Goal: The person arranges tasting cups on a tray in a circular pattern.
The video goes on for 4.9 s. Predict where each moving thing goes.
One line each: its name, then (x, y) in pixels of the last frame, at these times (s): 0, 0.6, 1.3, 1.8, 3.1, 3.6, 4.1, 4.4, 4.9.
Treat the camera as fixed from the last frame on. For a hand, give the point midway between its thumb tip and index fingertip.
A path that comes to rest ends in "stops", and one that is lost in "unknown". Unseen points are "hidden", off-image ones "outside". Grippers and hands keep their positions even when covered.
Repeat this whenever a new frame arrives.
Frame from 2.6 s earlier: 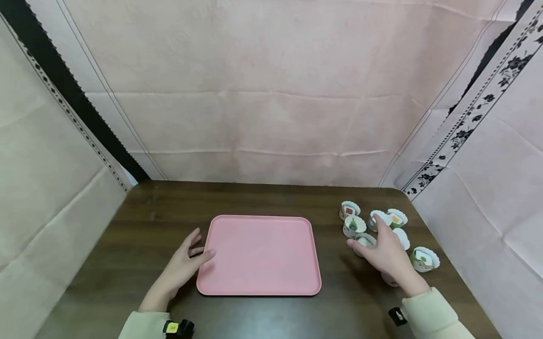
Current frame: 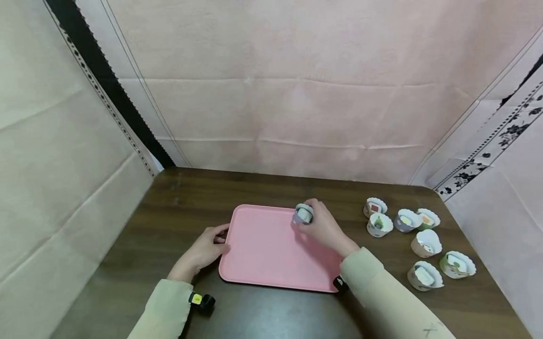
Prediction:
lavender paper cup with white block: (303, 215) (288, 214) stops
patterned paper cup with white block: (424, 276) (424, 276) (424, 276) (424, 276) (424, 276) (421, 271) (421, 273) (422, 273) (402, 254)
right hand: (299, 216) (284, 213) (290, 211) (352, 224) (412, 257) (411, 261) (414, 267) (415, 269) (394, 252)

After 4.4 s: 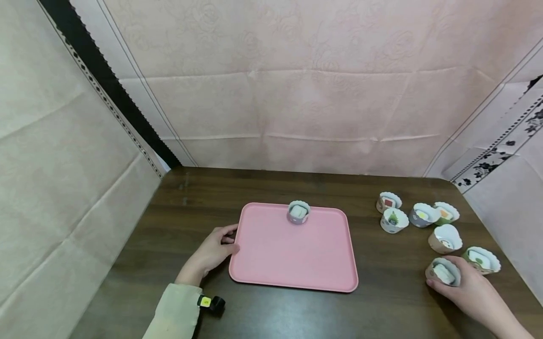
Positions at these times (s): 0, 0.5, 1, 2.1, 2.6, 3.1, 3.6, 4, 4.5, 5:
patterned paper cup with white block: (443, 273) (421, 253) (363, 231) (317, 226) stops
right hand: (434, 267) (411, 250) (354, 229) (311, 225) (315, 227) (314, 224) (335, 218) (374, 209) (390, 215) (389, 220)

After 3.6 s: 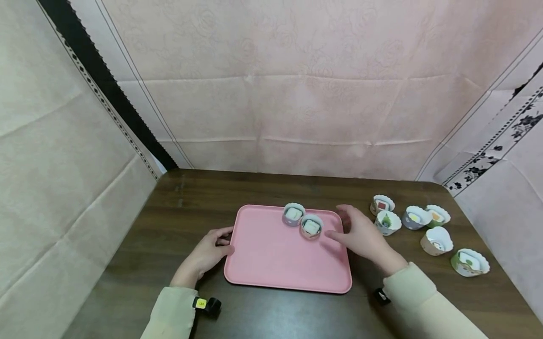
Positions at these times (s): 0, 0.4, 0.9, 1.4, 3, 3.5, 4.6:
white paper cup with green item: (388, 223) (388, 223) (388, 222) (385, 223) (340, 238) (329, 243) (325, 244)
right hand: (329, 220) (367, 211) (383, 217) (382, 222) (336, 239) (323, 245) (320, 245)

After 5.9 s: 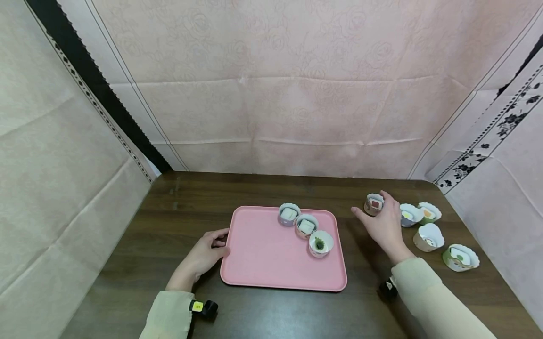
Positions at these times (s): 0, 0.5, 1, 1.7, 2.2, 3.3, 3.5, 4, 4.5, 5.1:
paper cup with red-and-white block: (374, 204) (374, 204) (372, 204) (369, 212) (366, 216) (322, 246) (316, 254) (313, 265) (313, 269) (315, 269)
right hand: (366, 199) (368, 198) (370, 201) (365, 210) (361, 212) (315, 245) (309, 252) (305, 264) (305, 268) (316, 276)

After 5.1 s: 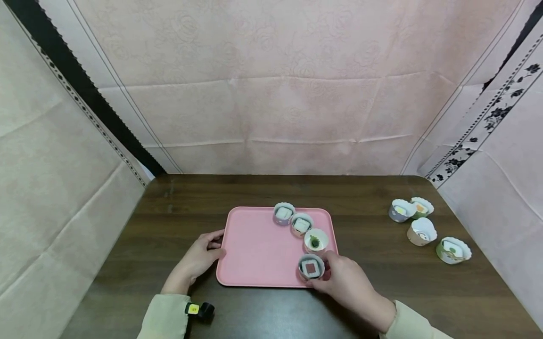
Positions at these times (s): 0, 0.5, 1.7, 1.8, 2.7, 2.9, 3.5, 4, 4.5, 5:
paper cup with miniature can: (422, 232) (422, 232) (422, 232) (422, 232) (421, 230) (420, 230) (419, 231) (410, 228) (374, 227) (339, 233)
right hand: (312, 274) (311, 273) (384, 225) (399, 223) (418, 225) (418, 225) (414, 228) (405, 225) (370, 224) (334, 232)

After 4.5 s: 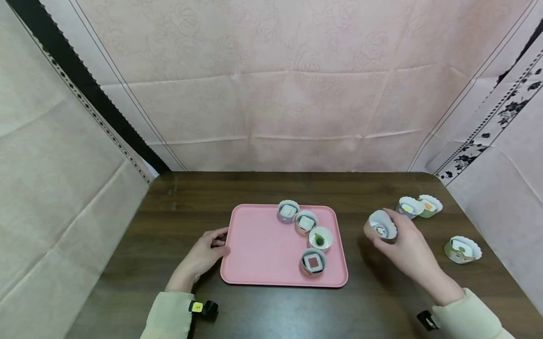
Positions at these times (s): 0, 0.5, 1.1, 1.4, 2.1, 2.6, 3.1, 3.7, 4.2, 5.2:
paper cup with miniature can: (381, 226) (344, 233) (301, 250) (292, 252) (287, 261) stops
right hand: (376, 223) (340, 231) (294, 247) (286, 251) (281, 261) (281, 265) (294, 252) (343, 236) (405, 228) (452, 236)

